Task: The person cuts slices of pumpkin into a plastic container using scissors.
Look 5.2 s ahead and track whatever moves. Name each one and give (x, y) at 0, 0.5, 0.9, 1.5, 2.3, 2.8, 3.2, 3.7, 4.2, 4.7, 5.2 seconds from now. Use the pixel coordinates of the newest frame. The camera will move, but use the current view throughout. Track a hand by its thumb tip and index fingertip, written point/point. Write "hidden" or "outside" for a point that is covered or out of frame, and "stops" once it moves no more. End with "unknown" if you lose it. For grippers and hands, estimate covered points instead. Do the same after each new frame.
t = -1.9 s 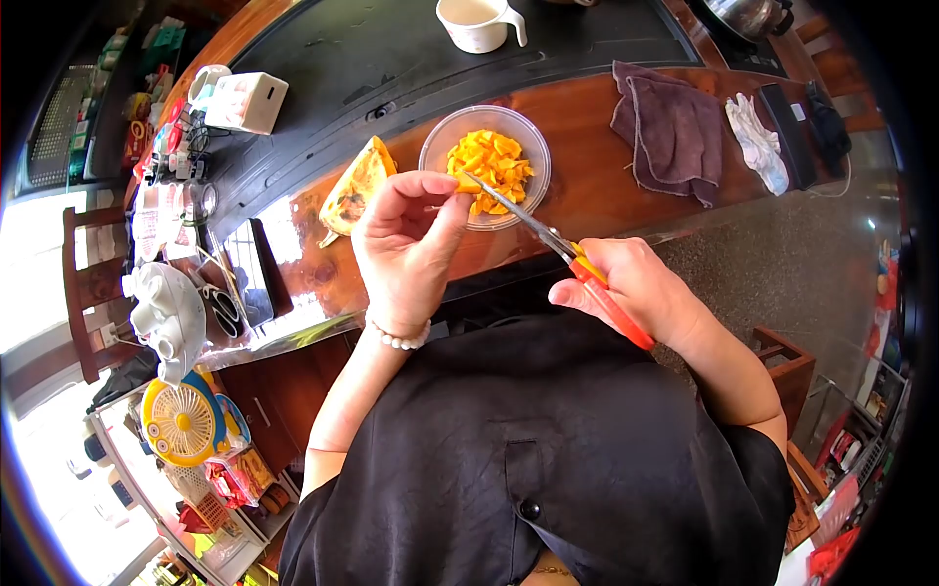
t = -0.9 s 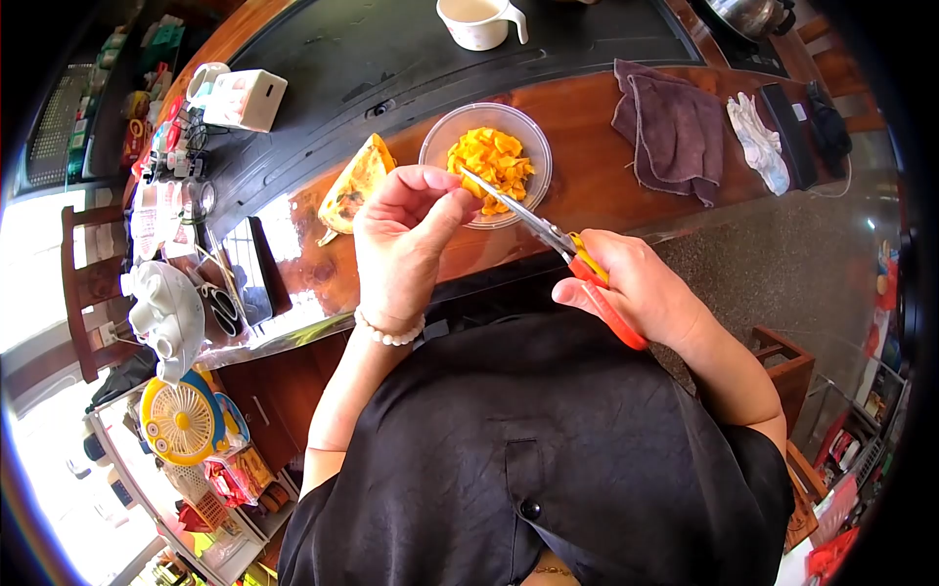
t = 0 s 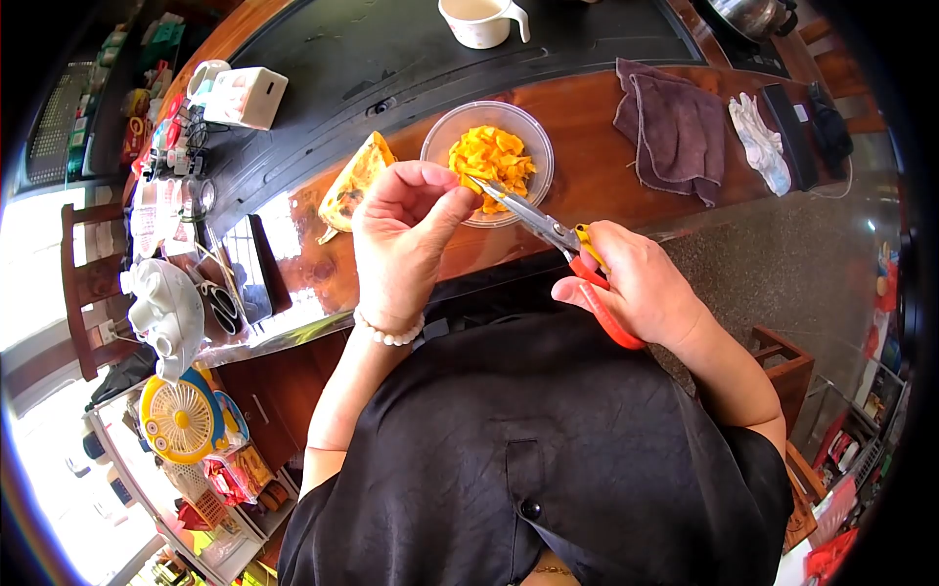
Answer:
red and yellow handled scissors: (569, 242) (570, 240) (566, 245) (561, 236) (568, 240) (567, 245) (567, 247) (568, 256) (570, 264) (572, 260) (572, 255)
left hand: (465, 191)/(451, 181) (466, 193)/(456, 179) (472, 194)/(464, 188) (458, 186)/(454, 171) (458, 183)/(450, 177) (464, 190)/(459, 182) (461, 187)/(458, 182) (465, 189)/(462, 185) (457, 197)/(475, 158) (460, 165)/(466, 138) (469, 168)/(487, 144)
right hand: (555, 295)/(596, 262) (557, 299)/(596, 253) (549, 298)/(597, 268) (544, 301)/(587, 249) (557, 298)/(595, 253) (549, 299)/(597, 270) (557, 299)/(592, 263) (552, 300)/(592, 287) (557, 298)/(596, 304) (571, 286)/(600, 308) (581, 286)/(603, 308)

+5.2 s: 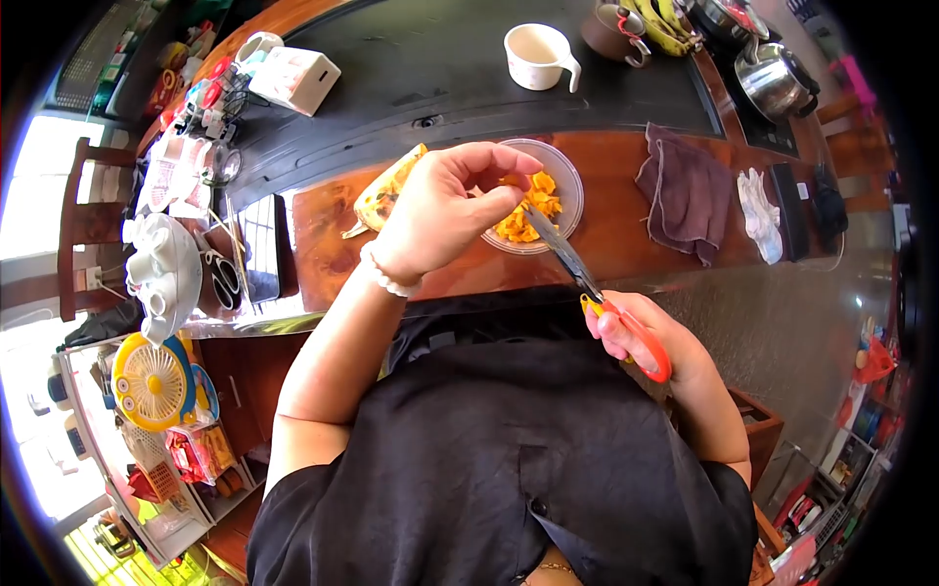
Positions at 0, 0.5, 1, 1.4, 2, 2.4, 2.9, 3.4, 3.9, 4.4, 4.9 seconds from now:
red and yellow handled scissors: (588, 289) (610, 274) (603, 271) (585, 276) (585, 289) (586, 290) (589, 285) (595, 271) (596, 258) stops
pumpkin wedge with stem end: (384, 190) (384, 190) (407, 188) (403, 184) (466, 163) (500, 172) (497, 179) (494, 182) (512, 191) (515, 199) (510, 205)
left hand: (519, 197)/(537, 180) (490, 179)/(484, 154) (416, 232)/(368, 165) (418, 231)/(378, 174) (517, 225)/(442, 133) (549, 234)/(490, 138) (546, 240)/(486, 151) (557, 252)/(487, 182) (584, 269)/(513, 199) (580, 278)/(517, 208) (566, 269)/(515, 216)
right hand: (595, 316)/(606, 340) (621, 303)/(610, 326) (606, 295)/(596, 314) (578, 307)/(587, 318) (560, 354)/(573, 305) (569, 320)/(570, 326) (570, 322)/(600, 321) (570, 312)/(615, 305) (566, 306)/(616, 289) (561, 298)/(609, 286) (568, 298)/(618, 296)

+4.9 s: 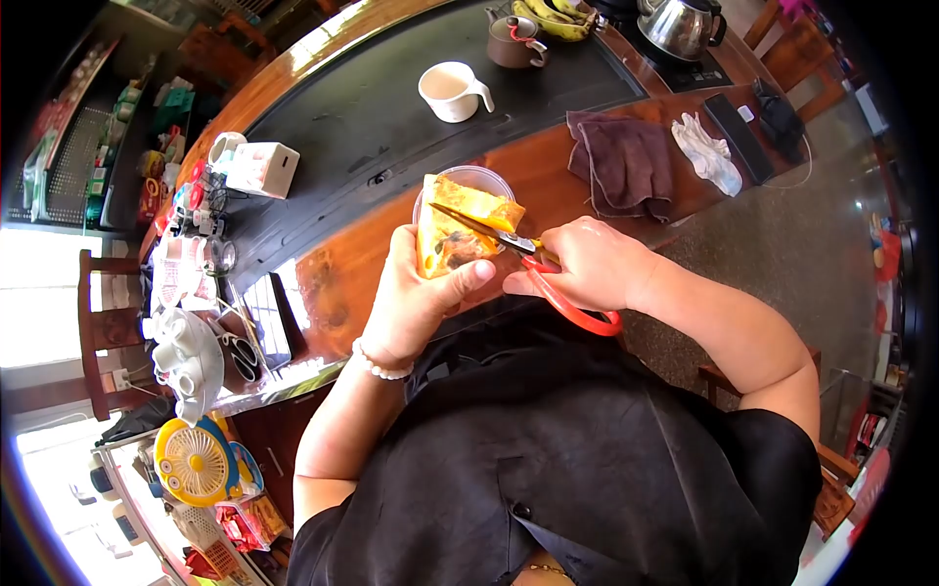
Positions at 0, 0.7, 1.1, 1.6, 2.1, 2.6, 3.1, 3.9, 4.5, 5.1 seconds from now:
red and yellow handled scissors: (528, 248) (518, 250) (522, 246) (541, 252) (543, 268) (535, 260) (529, 252) stops
pumpkin wedge with stem end: (459, 229) (442, 241) (435, 248) (409, 215) (440, 209) (442, 210) (443, 218) (445, 223) (455, 236) (467, 246)
left hand: (489, 261)/(450, 234) (458, 268)/(457, 265) (447, 272)/(448, 248) (400, 230)/(422, 213) (464, 241)/(435, 216) (455, 234)/(425, 223) (452, 240)/(434, 235) (442, 236)/(442, 242) (433, 242)/(451, 249) (434, 242)/(470, 258)
right hand: (508, 287)/(569, 275) (498, 288)/(568, 278) (504, 280)/(565, 278) (527, 289)/(556, 294) (526, 319)/(561, 287) (521, 302)/(582, 284) (511, 296)/(569, 278) (516, 284)/(562, 271) (513, 296)/(569, 277) (526, 284)/(573, 271)

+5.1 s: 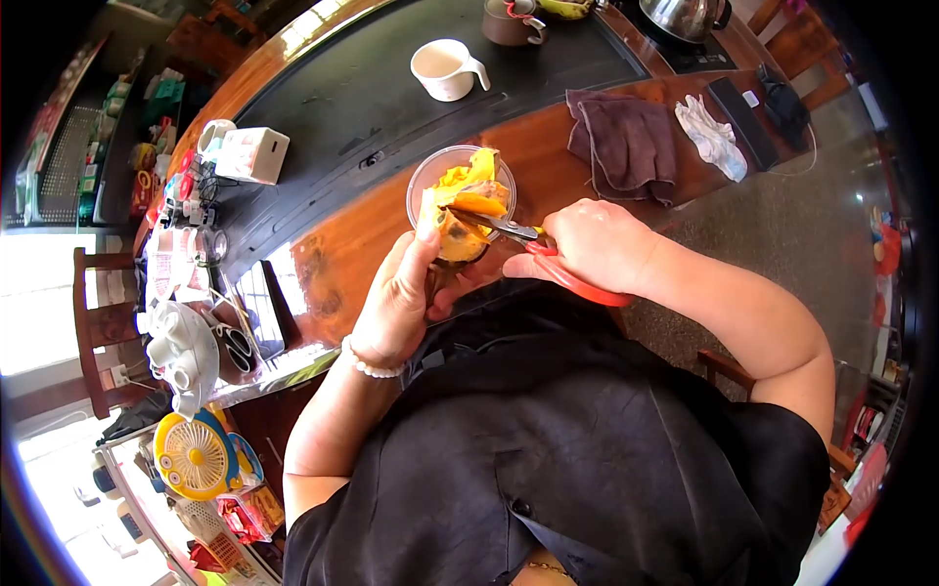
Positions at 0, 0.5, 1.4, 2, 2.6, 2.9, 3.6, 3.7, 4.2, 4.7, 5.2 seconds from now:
red and yellow handled scissors: (531, 236) (536, 242) (528, 255) (504, 242) (526, 238) (543, 234) (545, 233) (547, 234) (558, 233) (562, 230) (542, 235)
pumpkin wedge with stem end: (461, 231) (466, 248) (423, 202) (428, 208) (361, 199) (356, 214) (361, 199) stops
broad pumpkin slice: hidden hidden hidden hidden (444, 211) (444, 211) (444, 211) (444, 211) (444, 214) (427, 223) (433, 227)
left hand: (426, 227)/(466, 243) (433, 231)/(474, 255) (457, 241)/(413, 218) (463, 239)/(410, 230) (366, 199)/(355, 204) (347, 222)/(359, 215) (351, 206)/(334, 178) (389, 209)/(392, 170) (422, 224)/(421, 202) (389, 222)/(382, 218) (395, 223)/(392, 218)
right hand: (524, 269)/(574, 255) (535, 244)/(557, 249) (508, 285)/(563, 307) (499, 250)/(541, 301) (513, 252)/(558, 289) (527, 257)/(575, 277) (531, 263)/(566, 269) (531, 262)/(573, 272) (538, 258)/(577, 269) (546, 282)/(586, 251) (535, 295)/(582, 254)

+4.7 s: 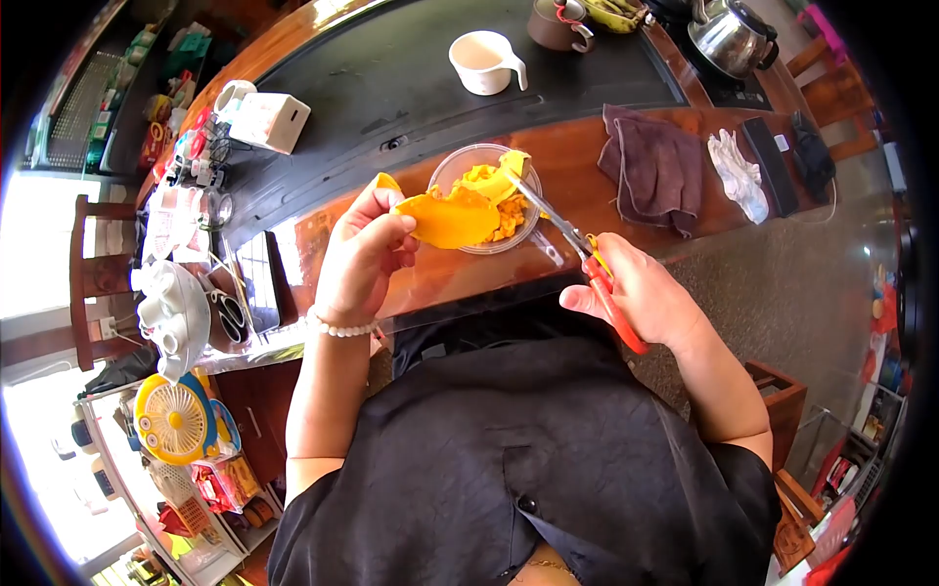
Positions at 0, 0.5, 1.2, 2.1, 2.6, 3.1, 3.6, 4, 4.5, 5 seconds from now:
red and yellow handled scissors: (584, 249) (563, 251) (557, 255) (549, 252) (550, 250) (558, 255) (559, 254) (559, 252) (556, 247) (553, 255)
left hand: (409, 215)/(403, 209) (416, 216)/(413, 210) (418, 221)/(413, 209) (422, 217)/(424, 206) (420, 223)/(419, 204) (403, 220)/(398, 197) (405, 222)/(399, 202) (408, 220)/(403, 201) (399, 220)/(397, 196) (404, 223)/(397, 205)
right hand: (562, 300)/(604, 272) (549, 312)/(599, 275) (542, 311)/(594, 277) (538, 301)/(587, 270) (530, 284)/(578, 282) (541, 308)/(587, 280) (546, 306)/(592, 276) (545, 300)/(596, 276) (545, 307)/(594, 249) (536, 290)/(592, 283)

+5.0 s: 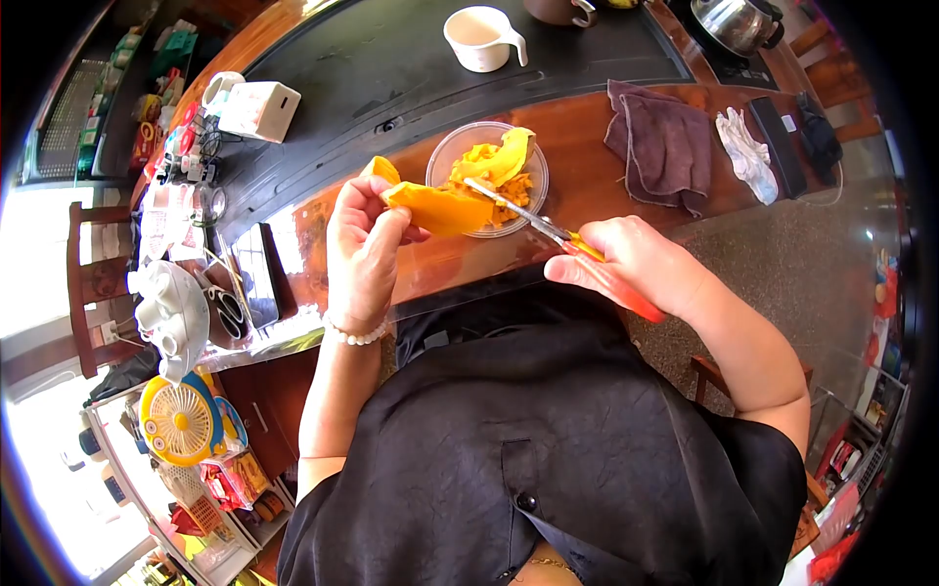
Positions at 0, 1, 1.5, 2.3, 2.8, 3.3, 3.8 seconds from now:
red and yellow handled scissors: (562, 237) (558, 247) (549, 252) (548, 259) (545, 256) (551, 247) (554, 242)
left hand: (402, 208)/(394, 189) (413, 230)/(404, 207) (418, 228)/(412, 208) (424, 226)/(406, 206) (420, 230)/(405, 208) (401, 218)/(396, 200) (394, 215)/(395, 196)
right hand: (546, 275)/(603, 266) (544, 292)/(569, 290) (529, 276)/(572, 301) (525, 284)/(559, 301) (527, 268)/(582, 309) (544, 312)/(591, 269) (543, 295)/(591, 251)

